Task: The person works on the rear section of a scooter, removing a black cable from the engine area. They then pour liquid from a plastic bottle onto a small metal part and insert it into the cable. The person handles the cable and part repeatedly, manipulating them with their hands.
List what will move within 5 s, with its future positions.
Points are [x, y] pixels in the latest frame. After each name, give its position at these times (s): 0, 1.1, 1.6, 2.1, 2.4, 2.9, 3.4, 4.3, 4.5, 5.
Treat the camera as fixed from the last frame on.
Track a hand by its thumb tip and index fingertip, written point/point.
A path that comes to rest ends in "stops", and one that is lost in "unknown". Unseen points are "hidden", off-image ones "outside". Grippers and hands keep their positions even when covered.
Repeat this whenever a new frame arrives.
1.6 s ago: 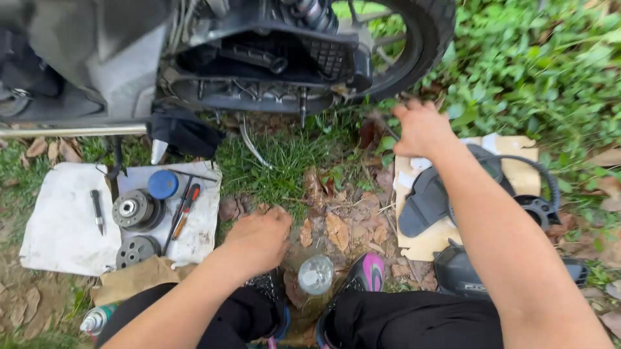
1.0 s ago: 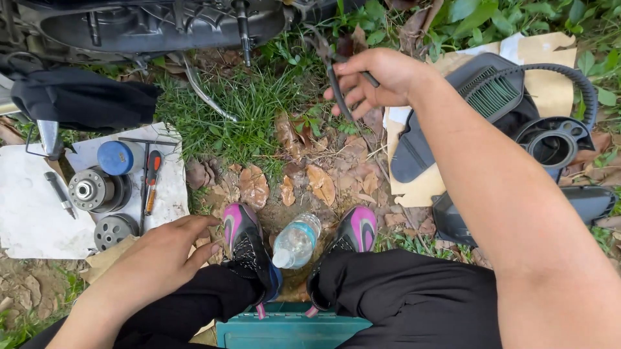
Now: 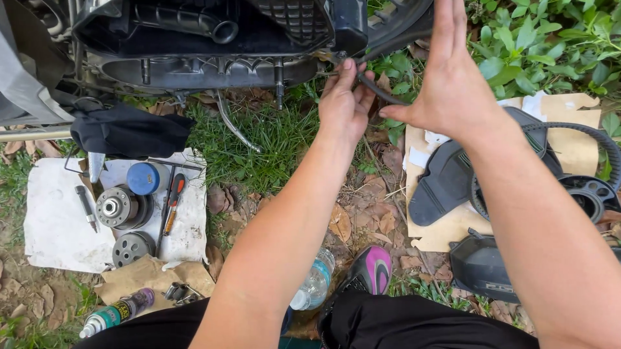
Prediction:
black-handled pliers: [367, 74] [359, 57] [358, 50] [357, 53] [359, 65] [365, 69] [371, 87] [341, 96] stops
left hand: [350, 62]/[350, 62] [343, 46]/[341, 47] [343, 44]/[342, 46] [343, 46]/[340, 41] [348, 51]/[341, 43] [354, 54]/[349, 48] [368, 74]/[366, 75] [342, 79]/[320, 74] [341, 79]/[319, 74] [340, 79]/[331, 72]
right hand: [380, 113]/outside [388, 83]/[388, 12] unknown

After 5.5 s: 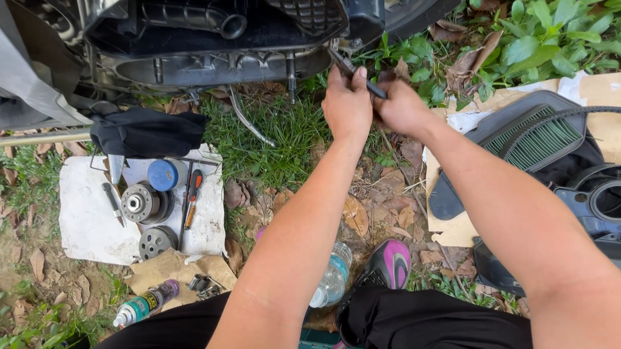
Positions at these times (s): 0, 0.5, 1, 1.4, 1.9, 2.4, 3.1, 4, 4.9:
black-handled pliers: [361, 80] [368, 83] [368, 82] [371, 80] [373, 80] [373, 80] [412, 164] [335, 214] [414, 197]
small translucent tube with metal clip: [346, 45] [346, 45] [346, 45] [339, 48] [337, 48] [340, 45] [318, 229] outside [185, 281]
left hand: [359, 71]/[351, 67] [368, 73]/[365, 78] [374, 69]/[365, 77] [371, 68]/[376, 83] [374, 67]/[365, 83] [382, 71]/[378, 81] [277, 201]/[273, 197] [280, 219]/[295, 205] [259, 182]/[269, 177]
right hand: [374, 106]/[374, 112] [378, 108]/[374, 113] [376, 109]/[375, 114] [381, 102]/[381, 103] [388, 104]/[389, 101] [380, 104]/[381, 102] [428, 187]/[431, 171] [383, 236]/[370, 199] [408, 222]/[434, 193]

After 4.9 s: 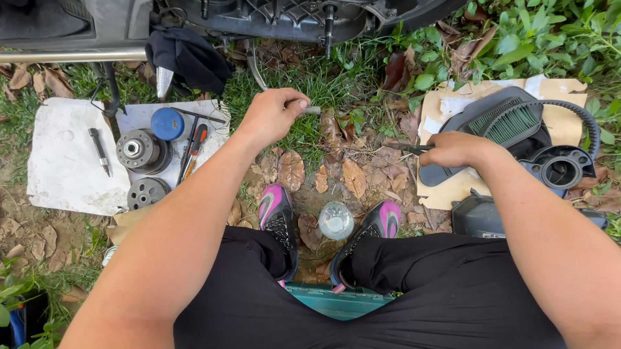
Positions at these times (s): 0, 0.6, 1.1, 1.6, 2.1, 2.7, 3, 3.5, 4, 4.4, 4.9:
black-handled pliers: [417, 148] [431, 152] [391, 155] [388, 156] [388, 156] [388, 156] hidden hidden hidden hidden hidden
small translucent tube with metal clip: [309, 110] [303, 114] [305, 111] [300, 102] [289, 112] [293, 91] [287, 94] [319, 113] hidden hidden hidden
clear plastic water bottle: [336, 221] [336, 221] [336, 221] [336, 221] [336, 221] [335, 214] [346, 187] [370, 176] [397, 179] [392, 181] [391, 183]
left hand: [302, 105]/[309, 105] [298, 110]/[303, 109] [299, 110]/[313, 108] [297, 117]/[301, 93] [287, 127]/[293, 116] [296, 99]/[298, 85] [293, 95]/[294, 89] [325, 113]/[330, 109] [350, 127]/[358, 131] [341, 122]/[350, 134] [344, 122]/[351, 136]
right hand: [415, 163]/[432, 147] [422, 178]/[450, 151] [408, 186]/[405, 154] [404, 196]/[393, 161] [360, 242]/[322, 198] [340, 232]/[320, 193] [347, 226]/[349, 153] [344, 178]/[354, 126] [361, 179]/[372, 138] [353, 181]/[364, 140] [355, 185]/[366, 144]

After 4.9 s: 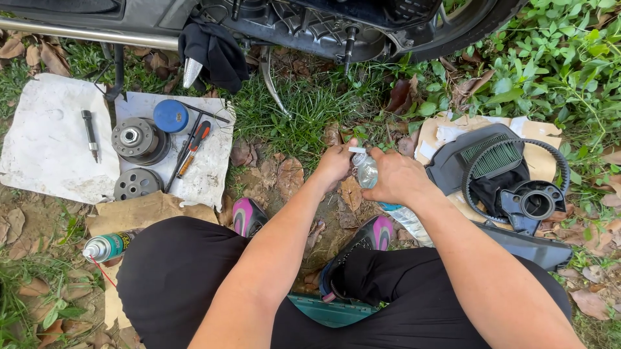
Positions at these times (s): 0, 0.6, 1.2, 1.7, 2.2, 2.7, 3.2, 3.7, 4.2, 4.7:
clear plastic water bottle: [392, 198] [393, 200] [397, 204] [397, 200] [398, 204] [400, 202] [398, 204] [401, 203] [399, 199] [385, 187]
left hand: [352, 136]/[357, 150] [357, 145]/[363, 145] [355, 148]/[363, 146] [355, 149]/[360, 142] [360, 155]/[365, 144] [355, 152]/[355, 138] [359, 158]/[355, 138] stops

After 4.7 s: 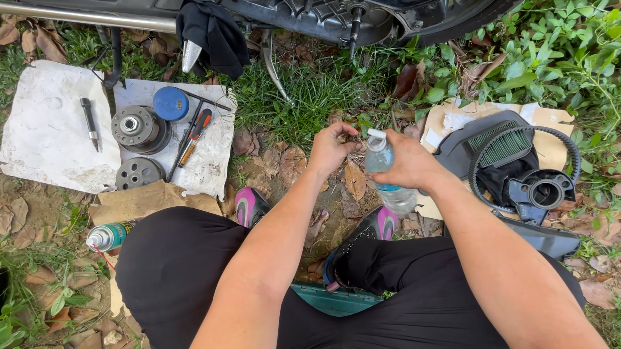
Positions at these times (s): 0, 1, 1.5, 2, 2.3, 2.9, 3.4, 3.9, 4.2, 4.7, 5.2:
black-handled pliers: hidden [398, 164] [396, 166] [394, 167] [395, 163] [444, 101] [404, 120] [414, 138] [407, 142] [411, 143] [415, 153]
small translucent tube with metal clip: [345, 138] [348, 125] [340, 130] [331, 113] [333, 116] [342, 82] [337, 69] [362, 99] [360, 110] [363, 116] [369, 132]
clear plastic water bottle: [389, 175] [339, 213] stops
left hand: [362, 147]/[357, 134] [352, 130]/[354, 122] [346, 144]/[350, 132] [332, 124]/[336, 111] [336, 121]/[340, 108] [339, 96]/[356, 72] [334, 68]/[352, 81] [366, 105]/[374, 93] [371, 119]/[367, 104] [370, 125]/[374, 110] [372, 135]/[390, 134]
right hand: [372, 179]/[380, 141] [347, 234]/[326, 200] [377, 184]/[363, 157] [396, 159]/[398, 163] [389, 165]/[398, 169] [445, 106]/[440, 98] [402, 115]/[402, 112] [407, 121]/[403, 144] [396, 128]/[397, 149] [398, 125]/[402, 148] [395, 146]/[419, 158]

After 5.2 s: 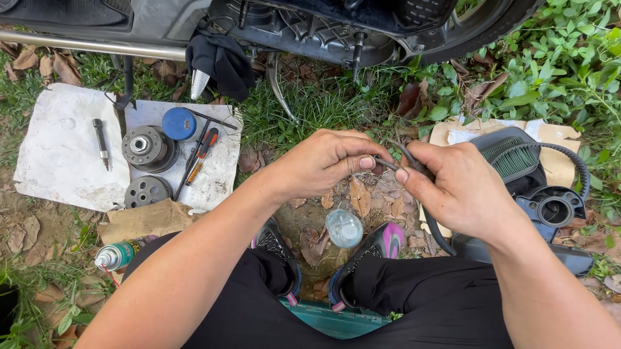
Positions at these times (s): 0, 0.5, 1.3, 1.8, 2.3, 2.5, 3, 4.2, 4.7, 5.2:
black-handled pliers: [420, 177] [418, 178] [421, 182] [421, 184] [421, 184] [422, 184] [416, 189] [436, 188] [432, 188] [428, 189]
left hand: [377, 162]/[394, 159] [382, 169]/[378, 154] [383, 158]/[397, 158] [386, 176]/[384, 160] [383, 162]/[398, 170] [384, 171]/[397, 163] [382, 183]/[372, 163] [368, 169]/[392, 151] [379, 173]/[391, 153] [366, 164]/[391, 156]
right hand: [400, 171]/[424, 183] [393, 166]/[426, 181] [398, 168]/[436, 184] [397, 168]/[437, 184] [400, 175]/[436, 190] [399, 173]/[440, 188] [393, 183]/[435, 194] [412, 163]/[388, 159] [409, 166]/[386, 159] [406, 166]/[386, 160]

